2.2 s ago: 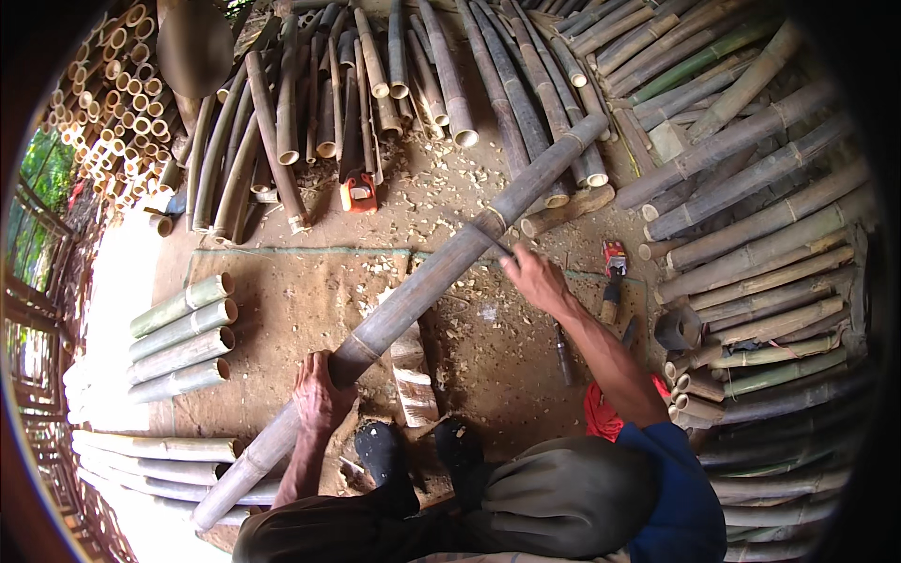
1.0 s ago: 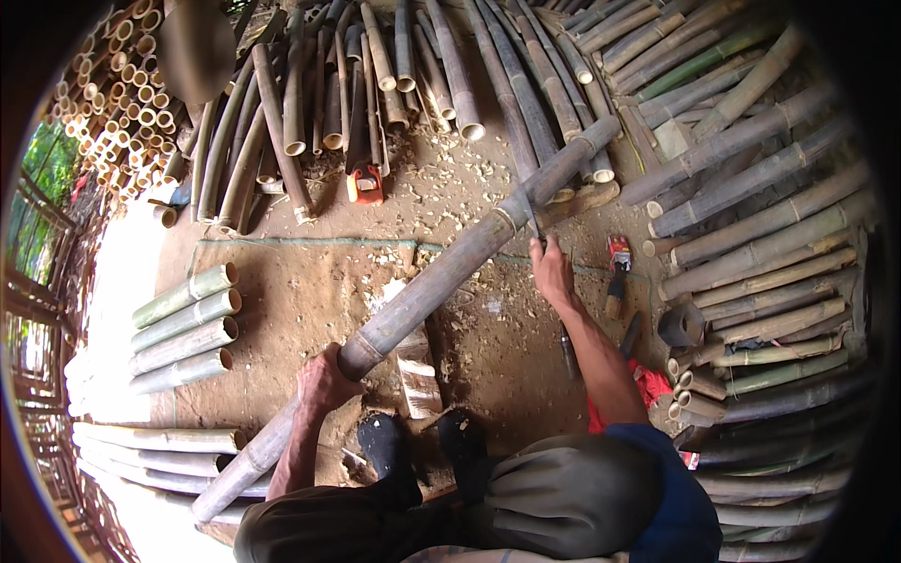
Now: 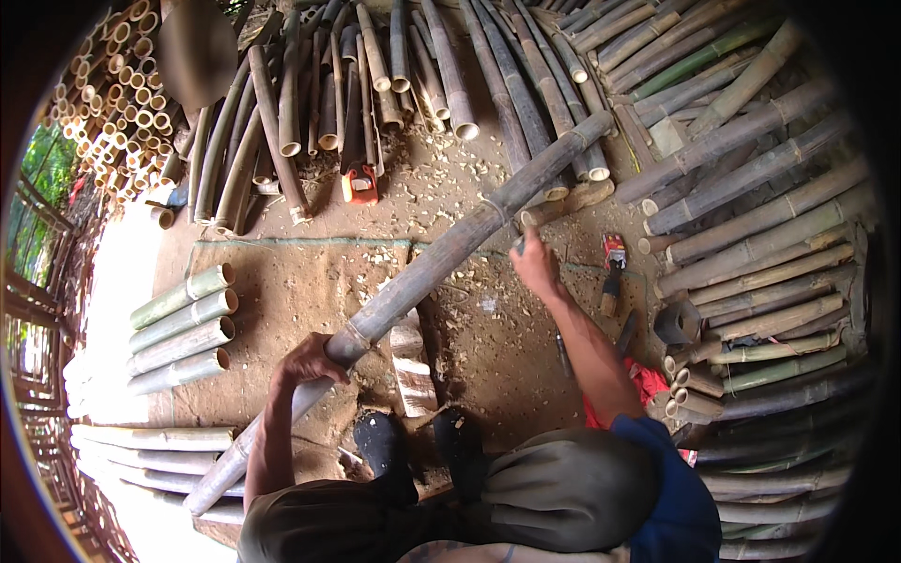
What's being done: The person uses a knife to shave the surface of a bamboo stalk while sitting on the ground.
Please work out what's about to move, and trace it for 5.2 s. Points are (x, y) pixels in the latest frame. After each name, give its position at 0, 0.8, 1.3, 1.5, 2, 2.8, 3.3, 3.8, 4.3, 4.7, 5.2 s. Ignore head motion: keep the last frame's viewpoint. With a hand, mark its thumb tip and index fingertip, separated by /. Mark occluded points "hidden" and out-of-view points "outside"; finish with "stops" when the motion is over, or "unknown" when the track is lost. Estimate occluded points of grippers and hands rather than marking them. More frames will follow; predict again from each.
black-handled knife: (508, 225) (473, 251) (476, 234) (528, 211) (516, 207) (512, 215) (523, 216) (516, 213) (523, 213) (525, 219) (551, 315)
left hand: (345, 382)/(343, 355) (354, 372)/(340, 351) (352, 370)/(338, 348) (359, 371)/(345, 348) (359, 373)/(345, 343) (356, 369)/(340, 344) (359, 367)/(342, 336) (350, 364)/(338, 342) (361, 370)/(347, 342) (366, 370)/(358, 339) (262, 449)/(240, 426)
right hand: (515, 244)/(523, 240) (513, 272)/(524, 263) (509, 258)/(518, 242) (531, 238)/(541, 233) (532, 246)/(542, 243) (517, 238)/(526, 229) (522, 239)/(533, 228) (517, 235)/(525, 230) (522, 241)/(529, 231) (536, 238)/(544, 235) (540, 333)/(547, 335)

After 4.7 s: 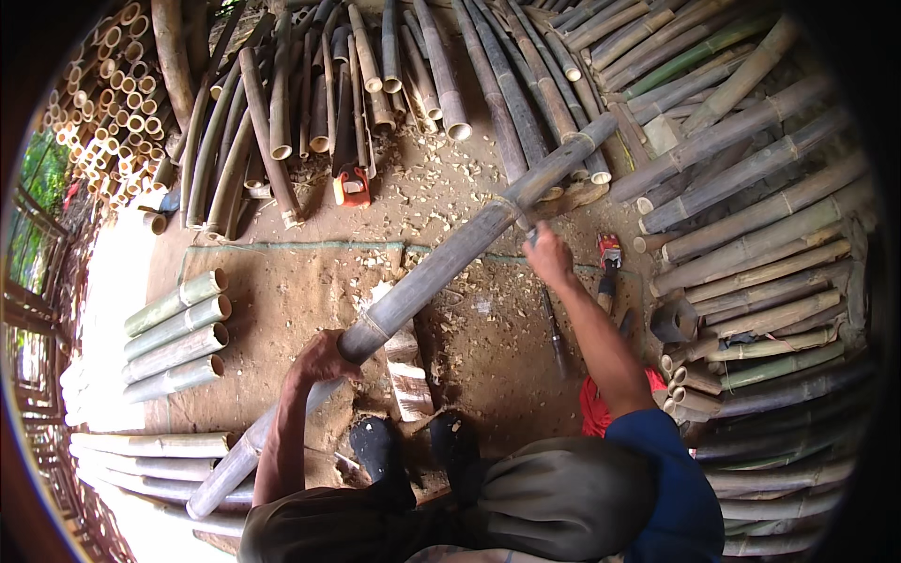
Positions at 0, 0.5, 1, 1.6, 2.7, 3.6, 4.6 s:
long gray bamboo pole: (422, 283) (421, 277) (421, 306) (402, 318) (403, 310) (416, 300) (420, 296)
black-handled knife: (522, 220) (550, 317) (505, 294) (423, 302) (440, 292) (505, 243) (470, 303)
left hand: (364, 374)/(356, 344) (261, 454)/(239, 432) (319, 430)/(302, 408) (315, 404)/(306, 400) (323, 418)/(309, 392) (319, 391)/(309, 379) (331, 399)/(314, 373)
right hand: (534, 239)/(542, 236) (539, 335)/(547, 336) (511, 324)/(513, 328) (462, 309)/(478, 300) (469, 306)/(482, 297) (483, 283)/(495, 281) (469, 309)/(480, 307)

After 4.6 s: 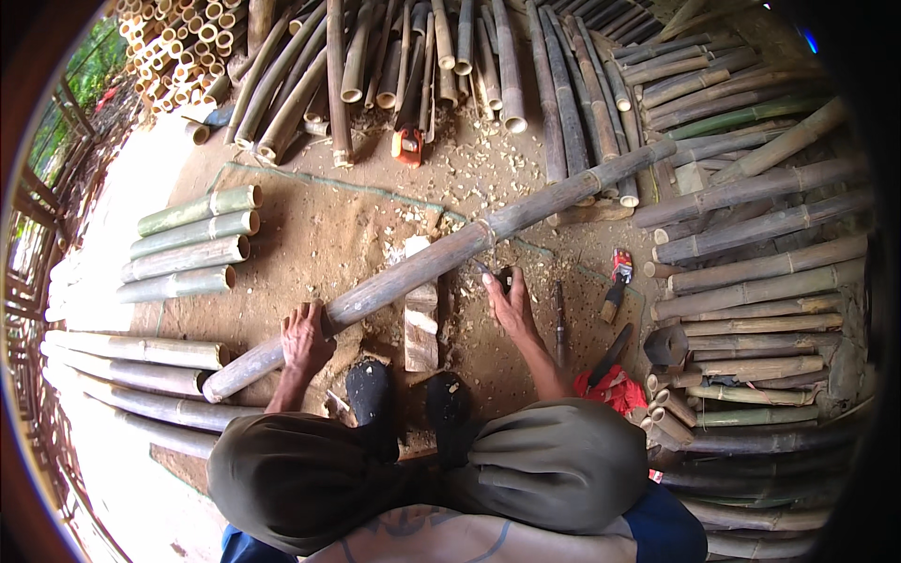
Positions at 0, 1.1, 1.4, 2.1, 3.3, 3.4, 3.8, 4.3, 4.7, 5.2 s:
black-handled knife: (490, 273) (526, 219) (526, 219) (543, 216) (505, 221) (548, 208) (507, 227) (520, 219) (542, 214) (504, 226)
right hand: (489, 277)/(497, 279) (511, 245)/(500, 259) (526, 238)/(508, 250) (528, 229)/(514, 243) (516, 237)/(513, 251) (538, 225)/(528, 239) (519, 235)/(514, 253) (527, 233)/(521, 250) (521, 231)/(515, 250) (513, 243)/(510, 261)

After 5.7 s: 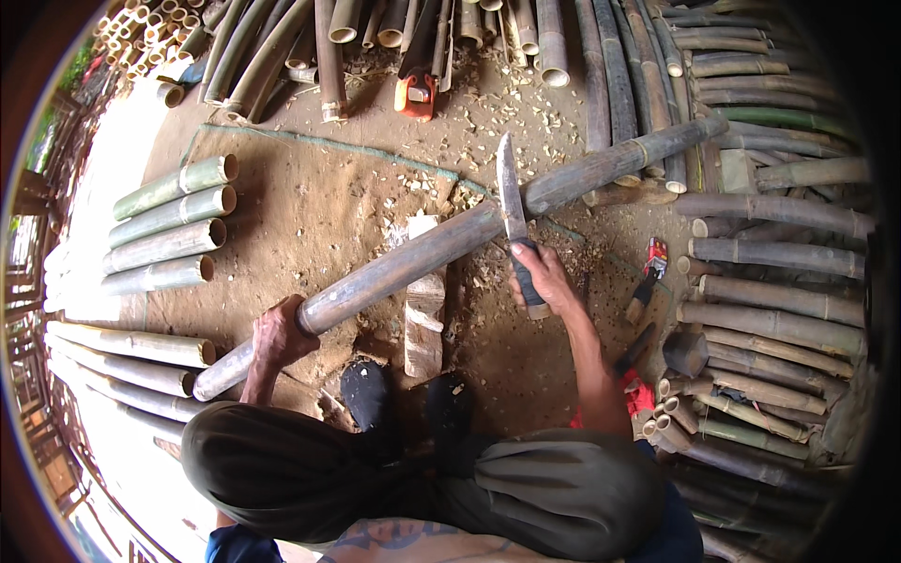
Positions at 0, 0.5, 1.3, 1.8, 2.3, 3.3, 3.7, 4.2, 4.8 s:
long gray bamboo pole: (455, 238) (456, 236) (454, 237) (451, 230) (452, 232) (473, 228) (455, 228) (474, 227) (477, 220)
black-handled knife: (514, 220) (572, 204) (551, 200) (549, 194) (571, 195) (556, 194) (519, 210) (516, 224) (559, 181)
left hand: (314, 336)/(306, 309) (314, 336)/(307, 307) (314, 336)/(306, 308) (309, 340)/(303, 308) (313, 335)/(304, 298) (335, 327)/(321, 303) (335, 333)/(326, 305) (372, 332)/(358, 297) (359, 305)/(346, 296)
right hand: (531, 236)/(525, 258) (553, 221)/(540, 241) (527, 226)/(521, 249) (545, 215)/(531, 234) (549, 230)/(552, 233) (525, 229)/(544, 229) (525, 238)/(540, 241) (539, 241)/(552, 247) (546, 215)/(556, 225)

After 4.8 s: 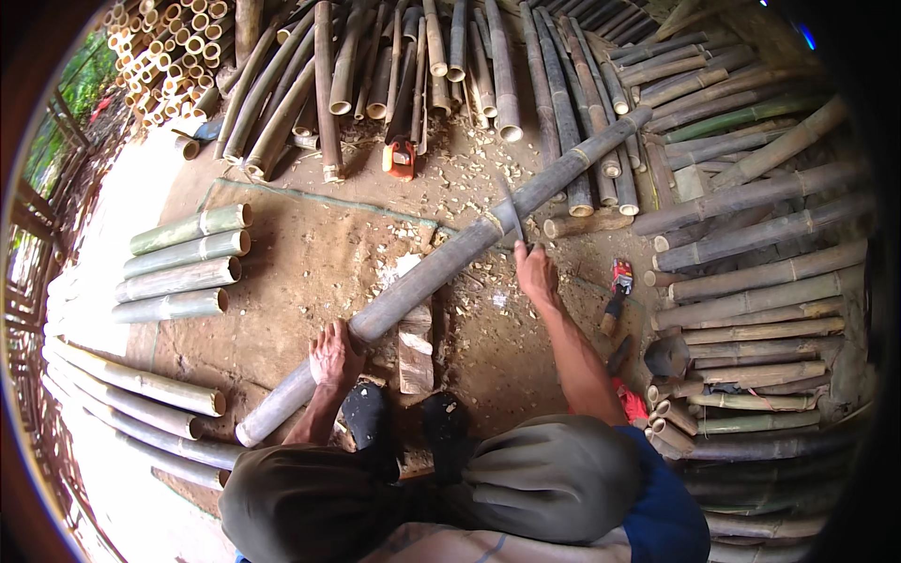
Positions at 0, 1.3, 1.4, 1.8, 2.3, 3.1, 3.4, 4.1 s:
long gray bamboo pole: (450, 259) (441, 243) (436, 242) (443, 244) (476, 228) (452, 205) (446, 206) (464, 211)
black-handled knife: (515, 218) (476, 208) (463, 206) (462, 241) (500, 291) (497, 291) (486, 296) (416, 289)
left hand: (354, 339)/(342, 331) (351, 348)/(346, 328) (350, 348)/(346, 329) (350, 349)/(346, 329) (308, 412)/(289, 369) (332, 364)/(308, 331) (309, 364)/(296, 349) (347, 398)/(327, 389)
right hand: (508, 247)/(518, 257) (484, 237)/(501, 235) (472, 240)/(489, 239) (480, 242)/(492, 241) (509, 320)/(503, 340) (488, 327)/(490, 329) (482, 332)/(485, 334) (445, 296)/(458, 286)

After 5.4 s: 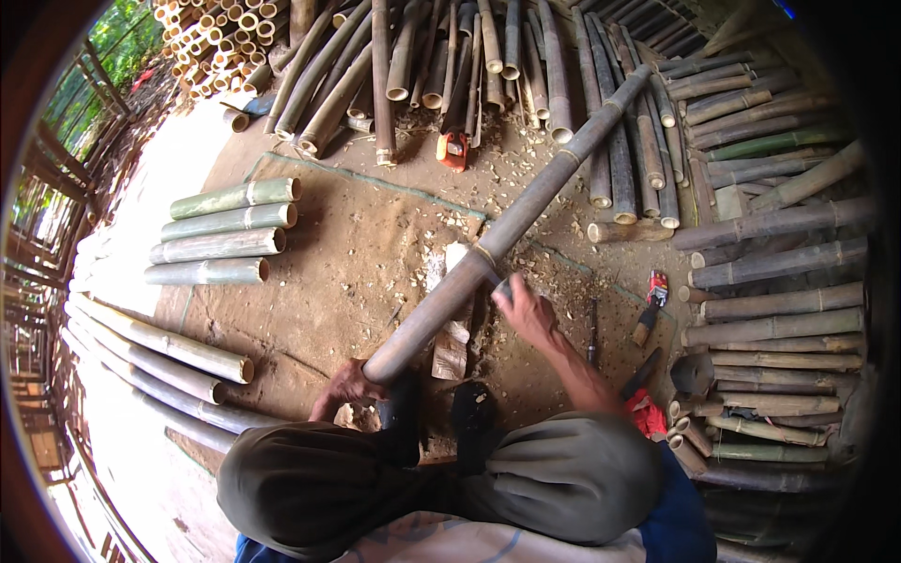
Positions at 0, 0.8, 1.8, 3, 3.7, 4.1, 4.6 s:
long gray bamboo pole: (518, 218) (524, 220) (523, 218) (528, 221) (517, 220) (508, 218) (481, 214)
black-handled knife: (489, 274) (517, 253) (497, 281) (521, 249) (466, 278) (491, 265) (453, 255)
left hand: (392, 396)/(387, 371) (376, 379)/(363, 363) (378, 394)/(363, 364) (386, 398)/(362, 374) (372, 390)/(357, 369) (386, 354)/(369, 337) (357, 337)/(341, 322)
right hand: (504, 298)/(518, 286) (505, 279)/(521, 270) (505, 296)/(520, 289) (511, 281)/(525, 273) (492, 288)/(507, 280) (493, 280)/(508, 270) (483, 274)/(498, 259)

